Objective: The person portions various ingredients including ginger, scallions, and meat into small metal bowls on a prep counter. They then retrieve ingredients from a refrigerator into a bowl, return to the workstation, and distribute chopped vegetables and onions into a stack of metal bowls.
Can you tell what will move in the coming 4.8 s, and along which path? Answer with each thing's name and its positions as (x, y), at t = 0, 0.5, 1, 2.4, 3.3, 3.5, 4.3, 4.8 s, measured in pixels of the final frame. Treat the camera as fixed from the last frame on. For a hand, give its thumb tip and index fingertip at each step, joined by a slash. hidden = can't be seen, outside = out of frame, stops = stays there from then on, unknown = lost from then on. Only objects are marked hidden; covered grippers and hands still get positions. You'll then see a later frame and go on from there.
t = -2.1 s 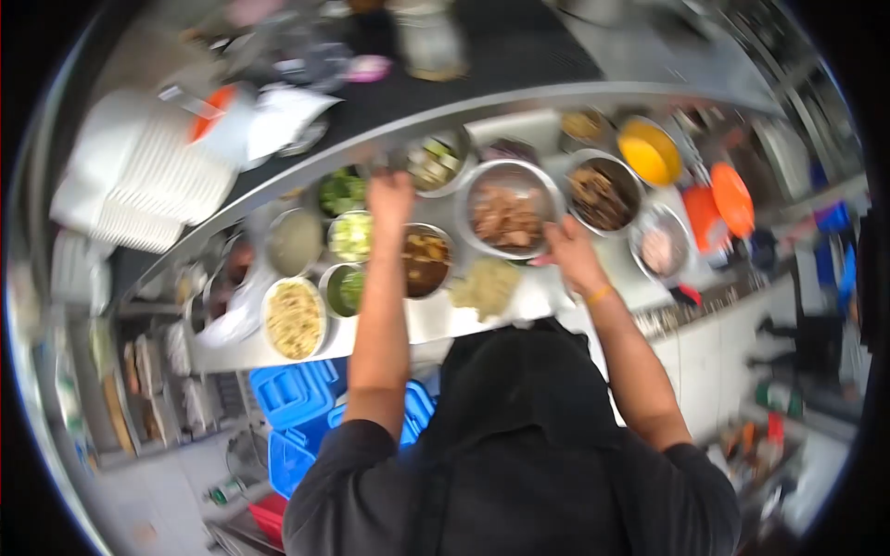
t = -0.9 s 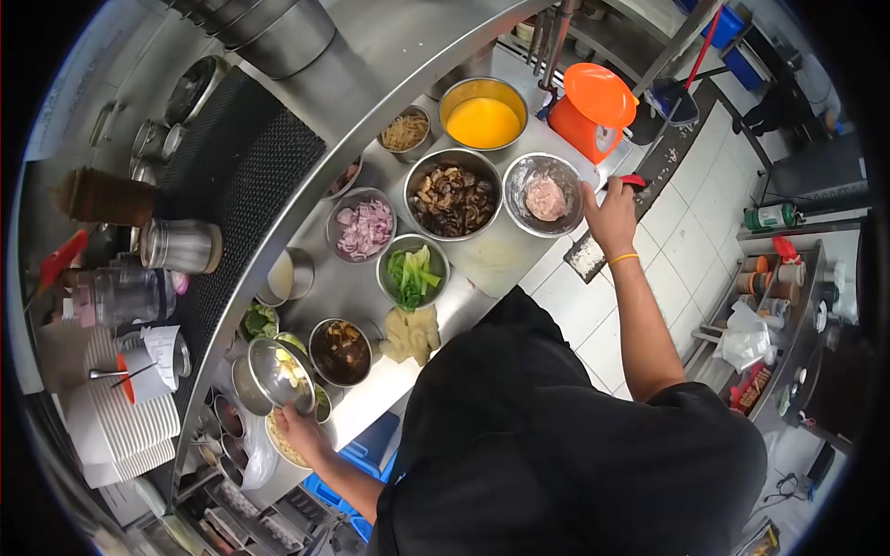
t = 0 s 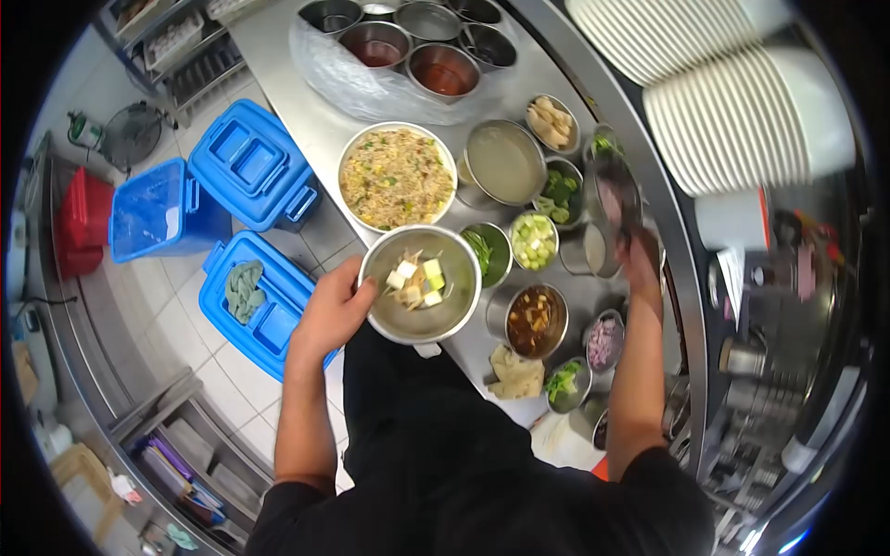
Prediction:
small steel bowl with scallion and ginger: (420, 284) (317, 304) (339, 283) (592, 379) (603, 374) (592, 379) (413, 233) (477, 116)
steel bowl for sliced brown meat: hidden hidden hidden (636, 319) (659, 368) (663, 348) hidden hidden
steel bowl for pale pink meat: (616, 192) (546, 68) (551, 73) (551, 73) (551, 73) (551, 73) (551, 73) (549, 56)
left hand: (373, 279)/(374, 277) (286, 311)/(292, 307) (308, 283)/(313, 269) (581, 377)/(574, 373) (588, 367)/(576, 364) (572, 375)/(563, 376) (362, 231)/(369, 231) (433, 103)/(421, 118)
right hand: (631, 223)/(625, 231) (569, 80)/(565, 81) (587, 149)/(591, 149) (647, 330)/(640, 328) (662, 394)/(663, 396) (665, 370)/(661, 366) (606, 172)/(609, 179) (528, 80)/(538, 79)

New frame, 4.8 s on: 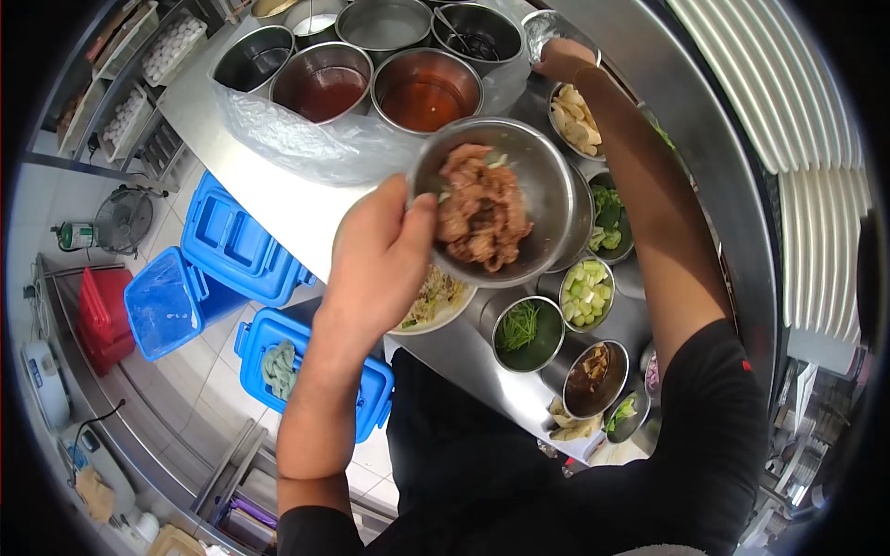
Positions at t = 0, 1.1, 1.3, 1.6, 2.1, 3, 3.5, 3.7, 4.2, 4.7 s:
steel bowl for sliced brown meat: hidden (700, 322) (700, 322) (700, 322) (700, 322) (723, 377) (634, 514) (639, 500) hidden hidden
steel bowl for pale pink meat: (559, 38) (710, 366) (707, 409) (682, 469) (620, 495) (588, 555) (654, 515) (653, 485) (657, 474) (657, 474)
left hand: (421, 201)/(410, 221) (590, 85)/(579, 83) (598, 90)/(587, 86) (622, 125)/(608, 113) (676, 245)/(667, 227) (717, 361)/(715, 348) (647, 497)/(647, 488) (645, 485)/(646, 475) (604, 490)/(593, 493) (656, 531)/(656, 523)
right hand: (536, 69)/(547, 64) (691, 408)/(697, 415) (683, 447)/(689, 456) (654, 502)/(662, 509) (591, 531)/(600, 524) outside (634, 552)/(635, 551) (640, 527)/(649, 520) (546, 545)/(540, 548) (590, 531)/(590, 529)

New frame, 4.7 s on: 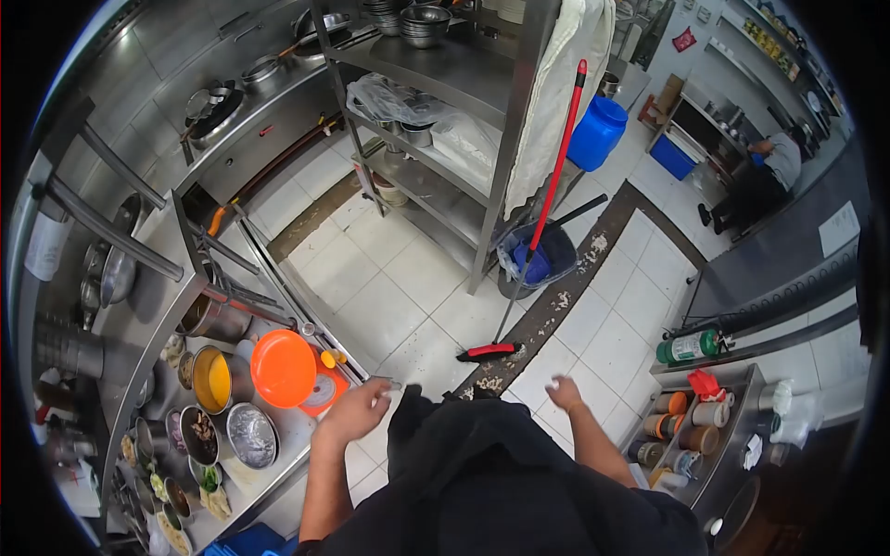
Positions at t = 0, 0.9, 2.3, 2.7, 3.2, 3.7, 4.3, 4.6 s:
clean shiny steel bowl: hidden (371, 3) (337, 178) (345, 185) (349, 191) (352, 195) stops
clear plastic cover sheet: (392, 101) (392, 101) (392, 101) (408, 82) (424, 85) (414, 85) (433, 87) (438, 87)
left hand: (385, 403)/(384, 391) (337, 208)/(338, 207) (324, 188)/(327, 189) (331, 192)/(333, 196) (336, 197)/(338, 202) (339, 202)/(342, 205) stops
right hand: (543, 390)/(552, 379) (376, 5)/outside (423, 126)/(422, 130) (439, 94)/(448, 88) (449, 97)/(450, 92) (435, 95)/(446, 97) (441, 93)/(448, 96) (446, 87)/(449, 90)

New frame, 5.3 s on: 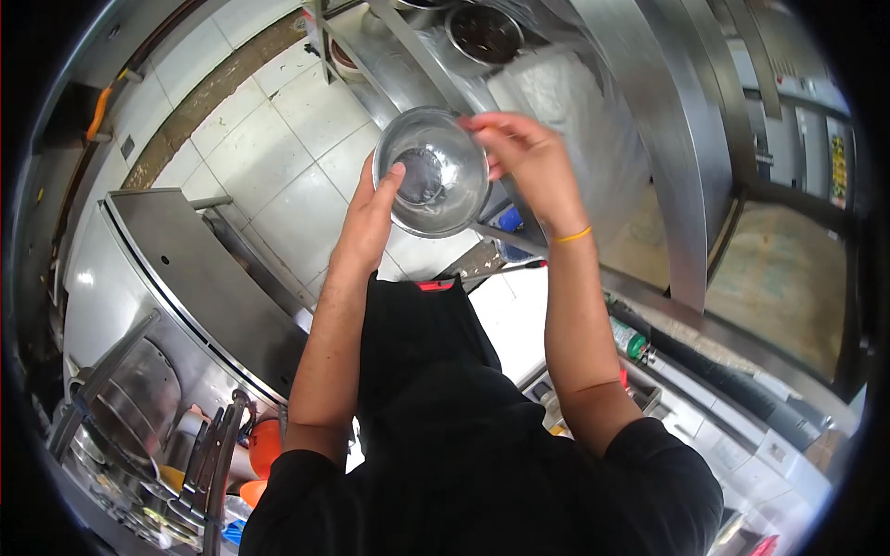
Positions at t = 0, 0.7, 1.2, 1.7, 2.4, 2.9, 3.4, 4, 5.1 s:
clean shiny steel bowl: (431, 172) (589, 391) (646, 357) (701, 309) (736, 259) (758, 228) (759, 247) (750, 276) (738, 334)
bunch of dried red chilies: (469, 125) (585, 397) (642, 361) (700, 311) (735, 262) (757, 229) (759, 247) (750, 276) (739, 334)
glass refrigerator door: hidden hidden hidden hidden hidden hidden hidden (755, 339) (732, 386)
left hand: (395, 166)/(391, 149) (588, 395)/(581, 381) (650, 363)/(643, 349) (709, 304)/(702, 298) (742, 254)/(735, 252) (763, 222)/(757, 219) (764, 240)/(758, 239) (755, 271)/(750, 272) (743, 331)/(738, 331)
right hand: (491, 130)/(483, 117) (641, 422)/(642, 417) (699, 388)/(697, 384) (558, 422)/(555, 428) (714, 288)/(711, 286) (689, 278)/(684, 278) (726, 250)/(723, 250) (694, 292)/(691, 293) (726, 388)/(722, 395)

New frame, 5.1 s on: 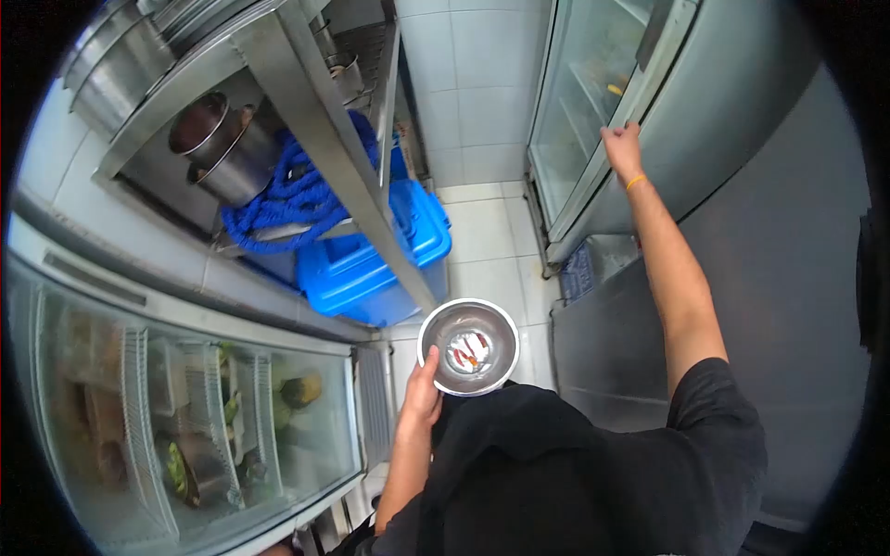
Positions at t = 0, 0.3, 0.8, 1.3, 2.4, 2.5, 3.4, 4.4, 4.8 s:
clean shiny steel bowl: (467, 346) (487, 263) (591, 231) (580, 134) (557, 76) (555, 81) (545, 102) (553, 94) (551, 96)
bunch of dried red chilies: (469, 353) (485, 268) (581, 229) hidden (555, 77) (552, 82) (538, 104) (545, 101) (548, 100)
glass refrigerator door: (591, 111) (597, 93) (594, 72) (491, 12) stops
left hand: (431, 348)/(445, 344) (457, 253)/(466, 256) (579, 210)/(578, 220) (565, 122)/(567, 130) (541, 61)/(543, 69) (539, 66)/(541, 74) (534, 90)/(537, 95) (550, 94)/(550, 92) (543, 93)/(543, 92)
right hand: (605, 127)/(627, 123) (622, 129)/(641, 126) (616, 137)/(625, 122) (596, 96)/(593, 76) (572, 81)/(574, 78) (572, 85)/(575, 83) (561, 88)/(570, 83) (557, 92)/(571, 76) (564, 85)/(574, 75)

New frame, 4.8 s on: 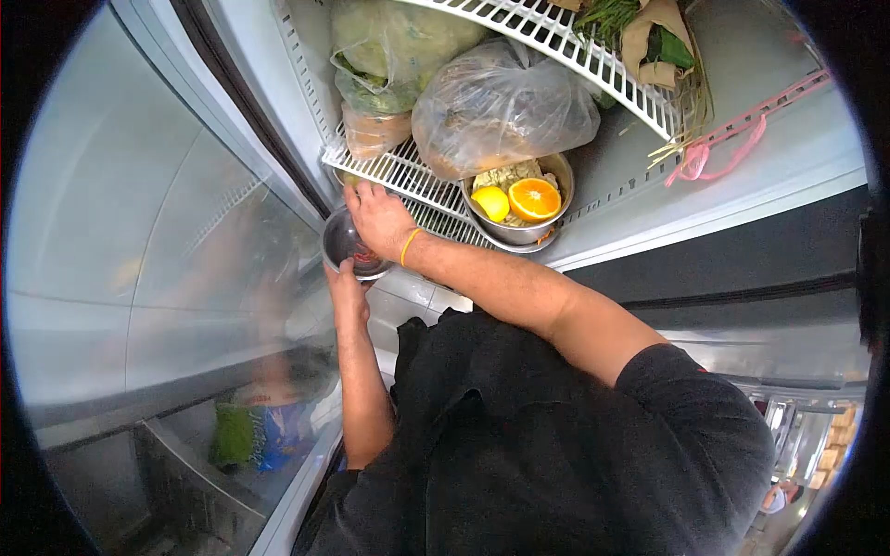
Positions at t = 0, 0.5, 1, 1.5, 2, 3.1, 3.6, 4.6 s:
clean shiny steel bowl: (357, 243) (357, 246) (368, 252) (362, 258) (362, 259) (376, 254) (385, 251) (366, 230)
bunch of dried red chilies: (364, 254) (363, 255) (370, 264) (365, 265) (366, 268) (384, 266) (388, 267) hidden
handful of yellow pineapple chunks: hidden hidden hidden hidden hidden (347, 190) (387, 251) (370, 221)
left hand: (352, 259)/(338, 243) (350, 257)/(339, 243) (352, 267)/(342, 252) (346, 267)/(343, 256) (346, 268)/(342, 257) (360, 261)/(365, 253) (364, 266)/(356, 245) (351, 252)/(346, 241)
right hand: (363, 219)/(356, 187) (355, 201)/(353, 190) (364, 209)/(365, 200) (350, 207)/(354, 179) (357, 216)/(362, 212) (360, 211)/(347, 199) (370, 216)/(367, 203) (366, 264)/(366, 248)

